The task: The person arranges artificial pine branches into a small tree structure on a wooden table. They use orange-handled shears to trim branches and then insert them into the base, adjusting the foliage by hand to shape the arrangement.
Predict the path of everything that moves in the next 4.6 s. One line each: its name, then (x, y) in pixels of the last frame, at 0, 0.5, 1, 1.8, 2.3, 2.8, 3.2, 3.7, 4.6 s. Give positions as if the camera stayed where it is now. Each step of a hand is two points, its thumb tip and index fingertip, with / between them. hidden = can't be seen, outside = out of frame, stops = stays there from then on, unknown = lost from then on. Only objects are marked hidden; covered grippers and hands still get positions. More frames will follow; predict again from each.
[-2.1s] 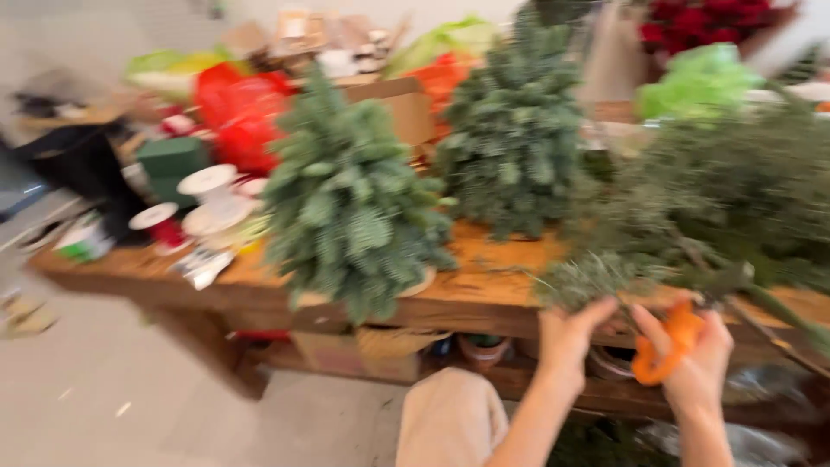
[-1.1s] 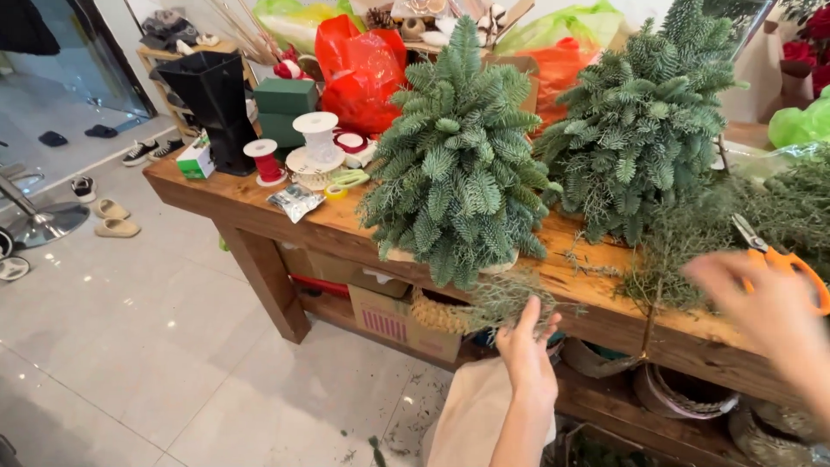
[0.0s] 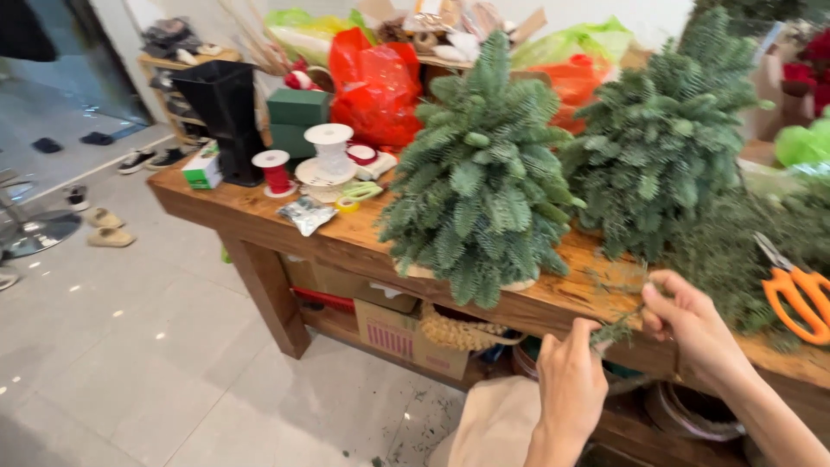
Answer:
small gray-green cypress sprig: (612, 333) (594, 343) (511, 304) (445, 230) (476, 212) (457, 213) (451, 210) (455, 220) (413, 314)
left hand: (581, 348)/(593, 328) (595, 329)/(609, 339) (533, 304)/(506, 282) (437, 213)/(430, 213) (465, 175)/(458, 173) (453, 185)/(452, 182) (429, 186)/(426, 176) (469, 200)/(449, 200) (418, 290)/(415, 294)
right hand: (653, 290)/(648, 294) (669, 320)/(667, 318) (515, 287)/(499, 290) (474, 126)/(477, 127) (473, 122)/(476, 123) (556, 113)/(549, 109) (613, 225)/(600, 222) (564, 277)/(557, 277) (446, 218)/(444, 201)

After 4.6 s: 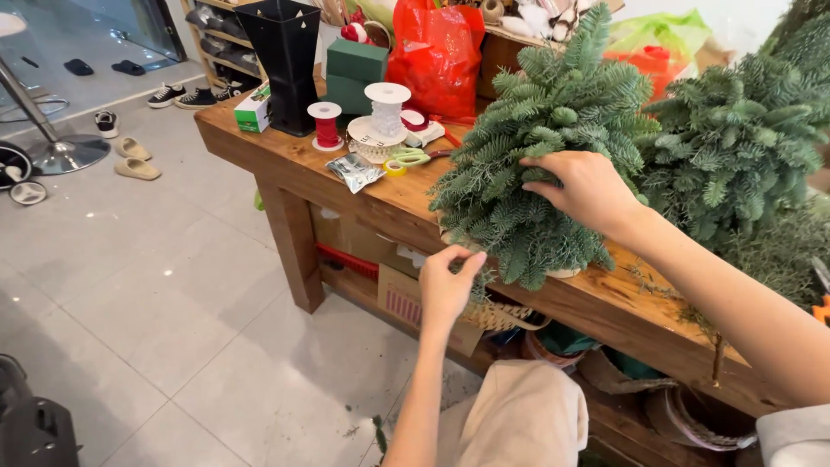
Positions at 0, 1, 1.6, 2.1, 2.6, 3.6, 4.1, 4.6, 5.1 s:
small gray-green cypress sprig: (480, 276) (476, 250) (466, 268) (465, 234) (451, 218) hidden hidden hidden hidden
left hand: (488, 254)/(482, 258) (464, 213)/(471, 226) (470, 237)/(468, 246) (499, 203)/(497, 207) (489, 211)/(490, 221) (499, 209)/(501, 213) (503, 213)/(509, 220) (492, 214)/(489, 221) (492, 202)/(492, 199)
right hand: (529, 186)/(530, 170) (532, 221)/(510, 191) (522, 199)/(544, 191) (523, 208)/(537, 192) (651, 212)/(640, 214) (592, 275)/(589, 258) (577, 273)/(588, 267) (556, 272)/(586, 262) (559, 268)/(585, 272)

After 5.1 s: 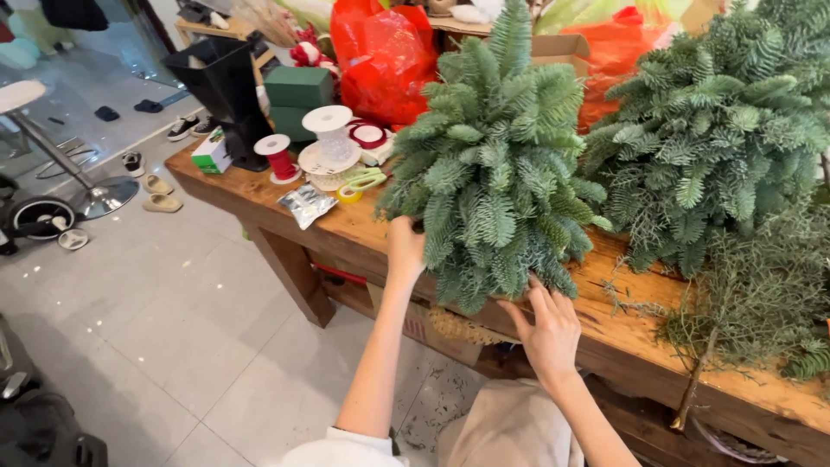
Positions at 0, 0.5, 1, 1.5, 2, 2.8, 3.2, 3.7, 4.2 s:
left hand: (426, 232)/(423, 230) (403, 269)/(409, 278) (411, 287)/(413, 281) (473, 250)/(462, 247) (476, 242)/(461, 240) (478, 251)/(471, 249) (476, 265)/(468, 254) (480, 247)/(473, 248) (450, 240)/(444, 226)
right hand: (499, 303)/(527, 306) (503, 311)/(533, 297) (538, 303)/(566, 279) (586, 290)/(579, 264) (544, 50)/(537, 39) (484, 107)/(510, 65) (489, 108)/(509, 71) (491, 108)/(513, 76) (520, 112)/(551, 42)

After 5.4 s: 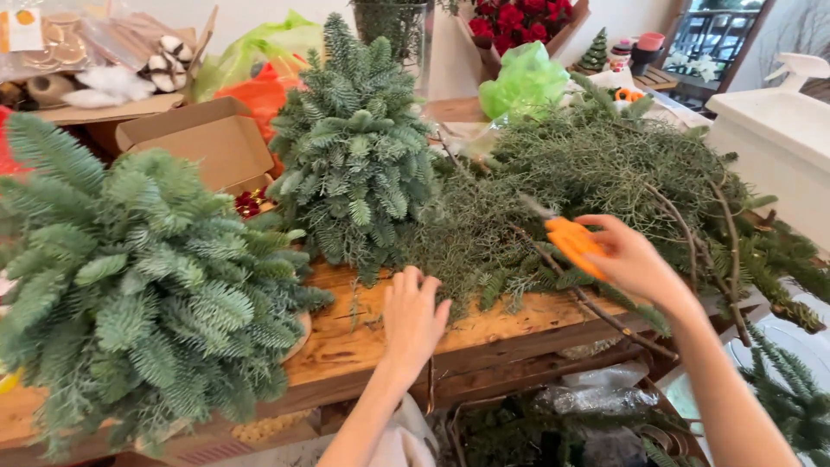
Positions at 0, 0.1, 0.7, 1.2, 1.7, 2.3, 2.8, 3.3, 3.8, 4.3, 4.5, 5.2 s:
orange-handled shears: (573, 241) (612, 240) (693, 242) (732, 164) (779, 135) (696, 149) (576, 246) (597, 190) (808, 14) (588, 225) (595, 223) (528, 323)
cypress branch with straight stem: (447, 246) (447, 246) (447, 246) (447, 246) (465, 239) (501, 211) (508, 204) (522, 83) (588, 80) (525, 254) stops
large cypress branch with curved stem: (603, 169) (603, 169) (603, 169) (634, 141) (660, 128) (626, 142) (623, 164) stops
left hand: (447, 303)/(439, 294) (447, 289)/(433, 278) (505, 192)/(507, 176) (458, 240)/(472, 217) (491, 194)/(496, 182) (517, 173)/(516, 169) (537, 179)/(522, 173) outside (514, 100)/(515, 95) (406, 260)/(415, 249) (451, 248)/(458, 249) (453, 296)/(448, 285)
right hand: (581, 260)/(574, 224) (613, 256)/(613, 224) (672, 246)/(687, 227) (719, 176)/(727, 155) (730, 141)/(764, 119) (671, 160)/(692, 139) (549, 235)/(556, 236) (551, 185)/(589, 165) (772, 43)/(789, 5) (595, 240)/(581, 219) (587, 233)/(579, 216) (490, 305)/(506, 337)

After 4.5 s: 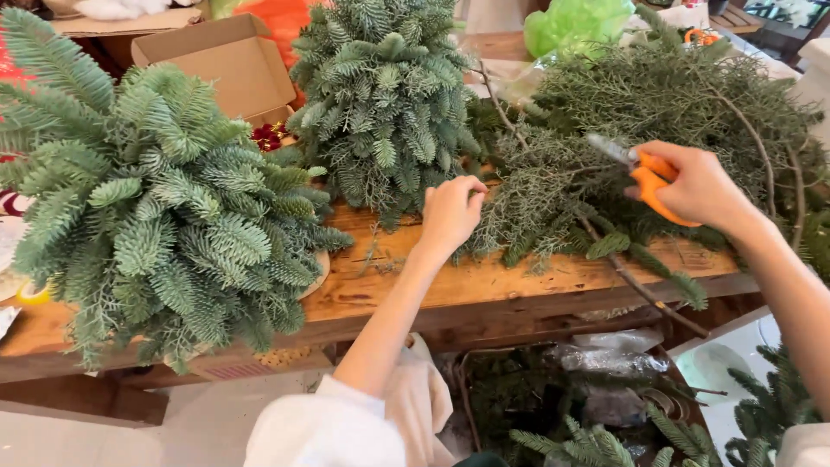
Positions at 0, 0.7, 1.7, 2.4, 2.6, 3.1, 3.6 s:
orange-handled shears: (648, 176) (560, 278) (528, 275) (540, 279) (542, 280) (543, 299) (543, 302)
left hand: (480, 193)/(488, 195) (477, 245)/(472, 234) (459, 232)/(463, 232) (459, 246)/(457, 239) (456, 242)/(458, 239) (454, 258)/(458, 243) (446, 245)/(450, 235)
right hand: (636, 187)/(629, 167) (518, 257)/(531, 291) (512, 230)/(501, 280) (500, 255)/(511, 289) (501, 254)/(512, 291) (504, 278)/(519, 310) (509, 280)/(516, 316)

